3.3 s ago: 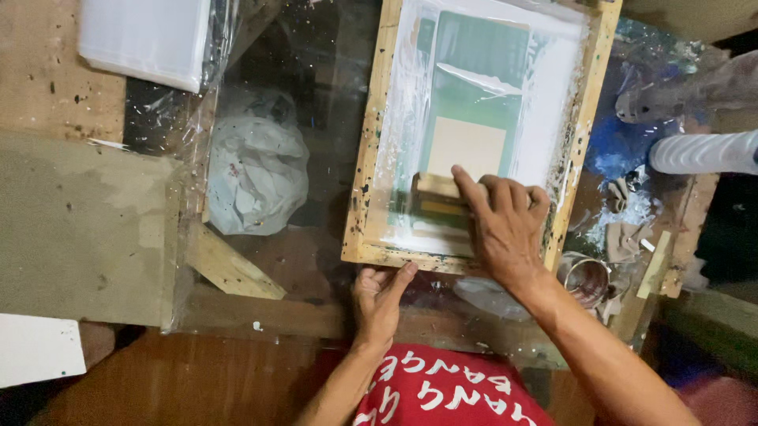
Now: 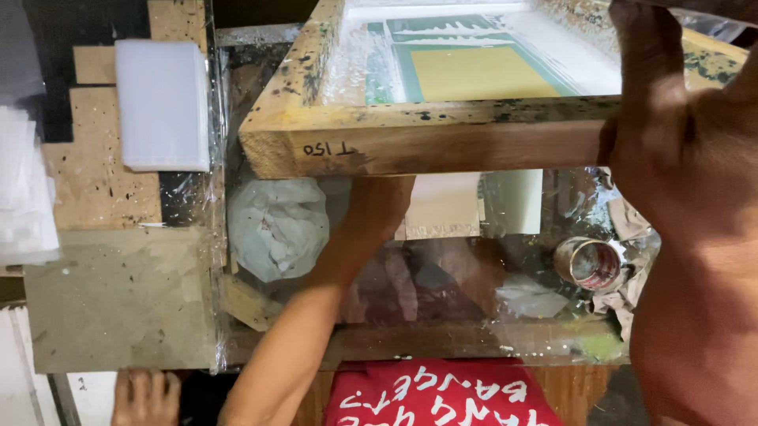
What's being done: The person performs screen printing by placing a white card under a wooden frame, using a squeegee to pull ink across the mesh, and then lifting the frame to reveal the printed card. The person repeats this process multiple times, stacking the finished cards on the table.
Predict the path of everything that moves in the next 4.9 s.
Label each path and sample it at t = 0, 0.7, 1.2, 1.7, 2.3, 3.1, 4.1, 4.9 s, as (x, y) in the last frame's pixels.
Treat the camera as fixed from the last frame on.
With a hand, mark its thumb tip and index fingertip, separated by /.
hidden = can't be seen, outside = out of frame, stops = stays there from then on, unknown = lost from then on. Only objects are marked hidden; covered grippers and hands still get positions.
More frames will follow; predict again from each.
wooden screen printing frame: hidden (477, 92) (458, 144) (453, 146) (449, 139) (444, 139) (440, 144) (438, 140)
wooden squeegee: hidden hidden (468, 158) (440, 127) (454, 258) (440, 226) stops
white card: (442, 201) (169, 289) (169, 289) hidden hidden hidden hidden hidden
left hand: (403, 169)/(411, 153) (126, 330)/(104, 337) (190, 321)/(171, 306) (426, 315)/(404, 315) (426, 309)/(405, 292) (410, 292)/(405, 292) (418, 288)/(411, 299) (413, 289)/(402, 301)

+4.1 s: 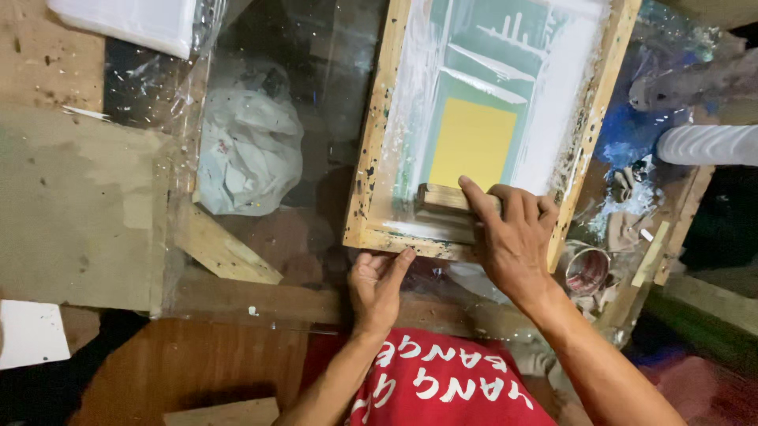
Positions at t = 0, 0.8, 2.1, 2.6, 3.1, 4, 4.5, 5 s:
wooden screen printing frame: (486, 106) (490, 101) outside outside outside (736, 44) (719, 52) (554, 106)
wooden squeegee: (467, 204) (473, 198) hidden hidden outside outside outside (626, 217)
white card: hidden hidden (475, 149) (473, 160) (471, 171) (225, 219) (242, 237) hidden
left hand: (418, 257)/(405, 268) (412, 258)/(396, 268) (456, 92)/(446, 95) (453, 80)/(456, 90) (438, 116)/(437, 133) outside (230, 177)/(259, 151) (456, 343)/(394, 274)
right hand: (479, 226)/(470, 185) (493, 218)/(471, 183) outside unknown

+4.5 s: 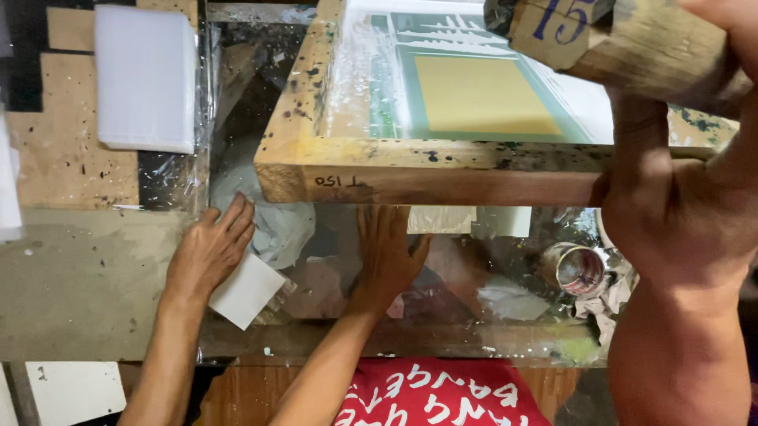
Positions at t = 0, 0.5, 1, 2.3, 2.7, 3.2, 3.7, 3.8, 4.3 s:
wooden screen printing frame: (480, 89) (454, 136) (441, 146) (437, 143) (437, 139) (441, 143) stops
wooden squeegee: (628, 41) (509, 217) (435, 20) (437, 160) (432, 165) (432, 209) (430, 117) (436, 189) (429, 170)
left hand: (232, 241)/(253, 217) (428, 359)/(374, 303) (405, 324)/(383, 294) (408, 313)/(382, 308) (396, 295)/(389, 292) (399, 292)/(392, 295) (401, 289)/(398, 295) stops
right hand: (631, 67)/(677, 25) (526, 231)/(538, 194) (455, 44)/(440, 21) (451, 170)/(437, 151) (457, 183)/(433, 148) (454, 228)/(429, 198) (444, 150)/(429, 104) (451, 215)/(432, 175) (448, 187)/(424, 154)

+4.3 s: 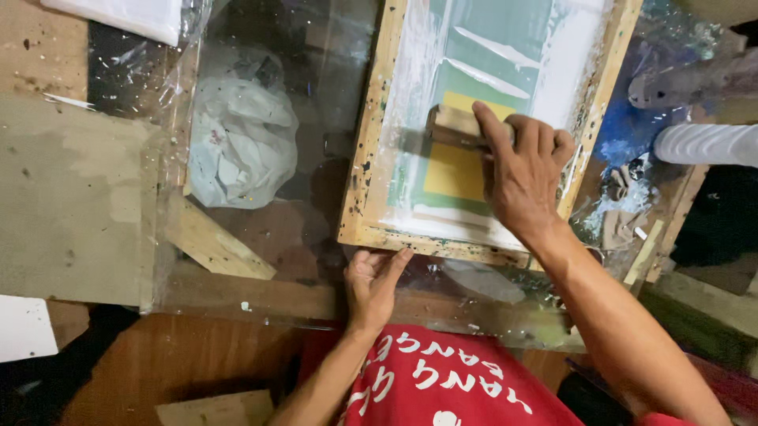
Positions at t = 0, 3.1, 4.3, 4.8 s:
wooden screen printing frame: (488, 106) (566, 94) (494, 102) (497, 107)
wooden squeegee: (476, 133) (575, 215) (477, 210) (482, 164)
left hand: (410, 255)/(403, 261) (381, 288)/(323, 257) (413, 283)/(386, 277) (419, 283)/(387, 277)
right hand: (488, 156)/(482, 113) (597, 244)/(611, 217) (486, 232)/(484, 204) (508, 179)/(495, 149)

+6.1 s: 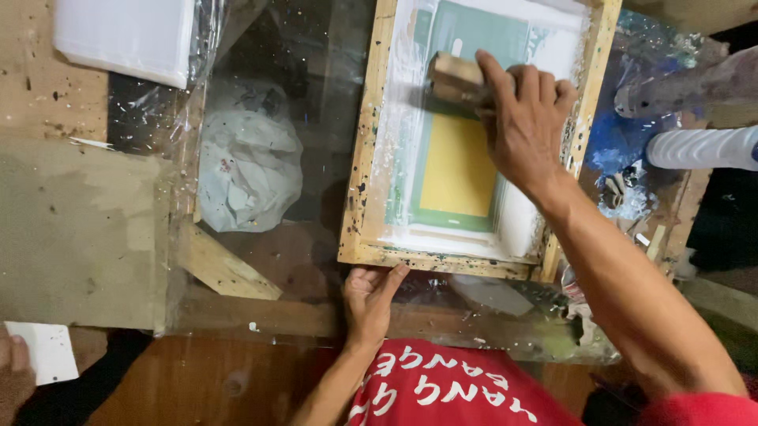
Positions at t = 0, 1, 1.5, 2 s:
wooden screen printing frame: (476, 128) (473, 127) (536, 104) (581, 46)
wooden squeegee: (477, 85) (474, 86) (651, 186) hidden
left hand: (404, 274)/(394, 275) (406, 274)/(404, 272) (446, 291)/(420, 312) (384, 71)/(392, 74)
right hand: (493, 121)/(487, 66) (488, 121)/(482, 68) (709, 221)/(730, 155) outside

